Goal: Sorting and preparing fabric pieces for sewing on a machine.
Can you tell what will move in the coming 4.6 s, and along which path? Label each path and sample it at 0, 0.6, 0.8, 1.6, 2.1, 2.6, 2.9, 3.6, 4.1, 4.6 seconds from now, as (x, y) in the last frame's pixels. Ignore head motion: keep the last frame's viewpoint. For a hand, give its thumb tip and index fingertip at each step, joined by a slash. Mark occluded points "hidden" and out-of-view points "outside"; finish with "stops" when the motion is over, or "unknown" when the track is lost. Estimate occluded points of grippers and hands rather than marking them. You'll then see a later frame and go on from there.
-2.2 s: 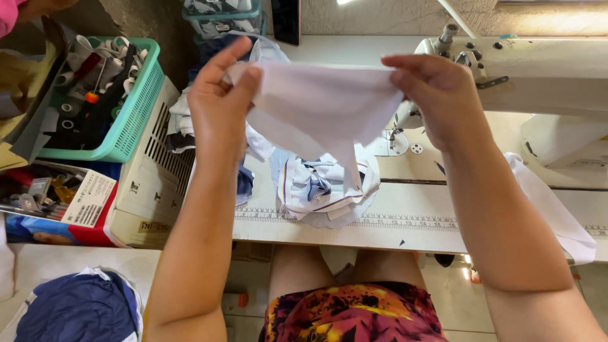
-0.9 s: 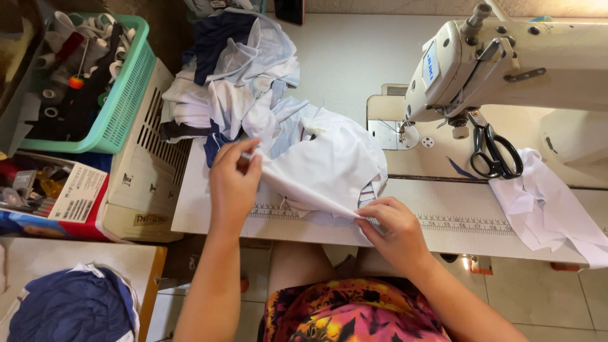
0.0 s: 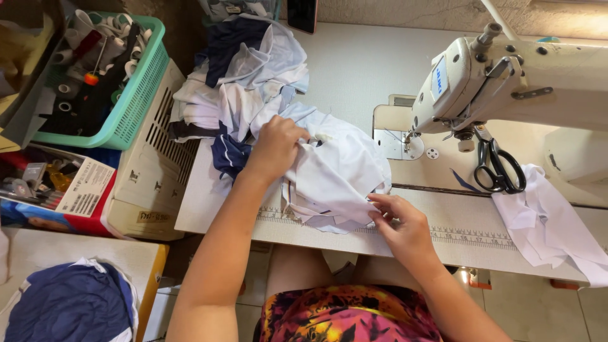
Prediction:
white fabric piece: (334, 173) (326, 179) (332, 180) (335, 207) (321, 177) (316, 172) (323, 164) (319, 131) (321, 155) (333, 177)
left hand: (295, 145)/(305, 139) (260, 184)/(271, 176) (272, 164)/(270, 158) (273, 215)/(279, 214) (263, 200)/(259, 171) (276, 211)/(263, 191) (269, 186)/(270, 186) (236, 82)/(243, 75) (266, 193)/(273, 186) (319, 211)/(320, 196)
right hand: (370, 213)/(368, 196) (374, 174)/(383, 171) (400, 153)/(404, 156) (419, 250)/(416, 248) (380, 164)/(389, 135) (362, 207)/(364, 200) (368, 181)/(367, 179) (396, 96)/(399, 91) (376, 164)/(375, 164) (390, 179)/(388, 180)

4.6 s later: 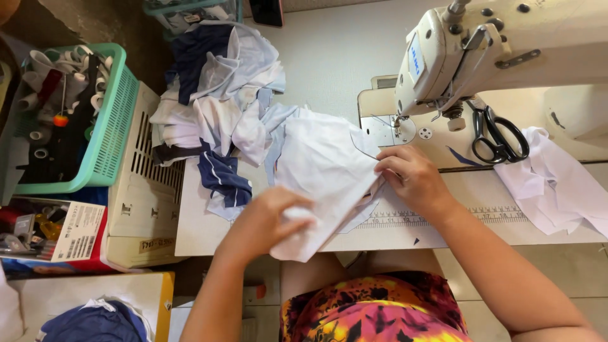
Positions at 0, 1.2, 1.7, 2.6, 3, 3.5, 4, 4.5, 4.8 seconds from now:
left hand: (312, 218)/(310, 201) (320, 115)/(315, 115) (354, 150)/(352, 122) (304, 117)/(315, 109) (319, 109)/(316, 112) (324, 110)/(314, 105) (323, 111)/(325, 110) (326, 116)/(324, 115) (321, 117)/(324, 111)
right hand: (382, 170)/(379, 172) (388, 161)/(381, 160) (389, 161)/(380, 157) (380, 155)/(377, 143) (379, 154)/(380, 151) (383, 154)/(381, 151) (382, 156)/(380, 147) (377, 159)/(378, 149) (379, 161)/(379, 151)

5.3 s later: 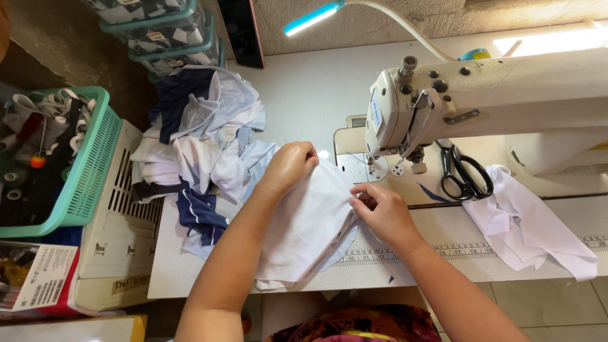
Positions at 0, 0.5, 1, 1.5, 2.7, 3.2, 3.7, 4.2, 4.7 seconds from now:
white fabric piece: (304, 219) (300, 214) (293, 214) (299, 209) (297, 202) (296, 205) (296, 205) (300, 209) (302, 209)
left hand: (315, 157)/(314, 156) (262, 219)/(264, 207) (276, 287)/(272, 260) (275, 258)/(270, 243) (267, 247)/(263, 226) (263, 238)/(245, 206) (308, 268)/(304, 253) (306, 268)/(304, 269) (300, 262)/(286, 240)
right hand: (352, 201)/(351, 193) (349, 202)/(350, 195) (294, 264)/(292, 265) (308, 244)/(303, 254) (294, 249)/(285, 253) (297, 262)/(289, 258) (342, 229)/(330, 225) (345, 233)/(338, 237) (351, 218)/(358, 211)

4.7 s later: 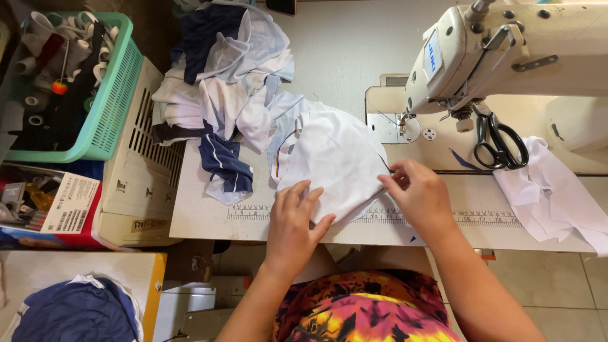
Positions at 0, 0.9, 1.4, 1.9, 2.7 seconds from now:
white fabric piece: (334, 163) (333, 163) (331, 165) (325, 167) (323, 170)
left hand: (332, 214)/(320, 190) (333, 217)/(317, 190) (330, 224)/(319, 203) (322, 222)/(309, 196) (225, 118)/(207, 106)
right hand: (383, 177)/(391, 170) (384, 174)/(387, 165) (382, 175)/(390, 163) (357, 170)/(347, 161) (328, 143)/(321, 121)

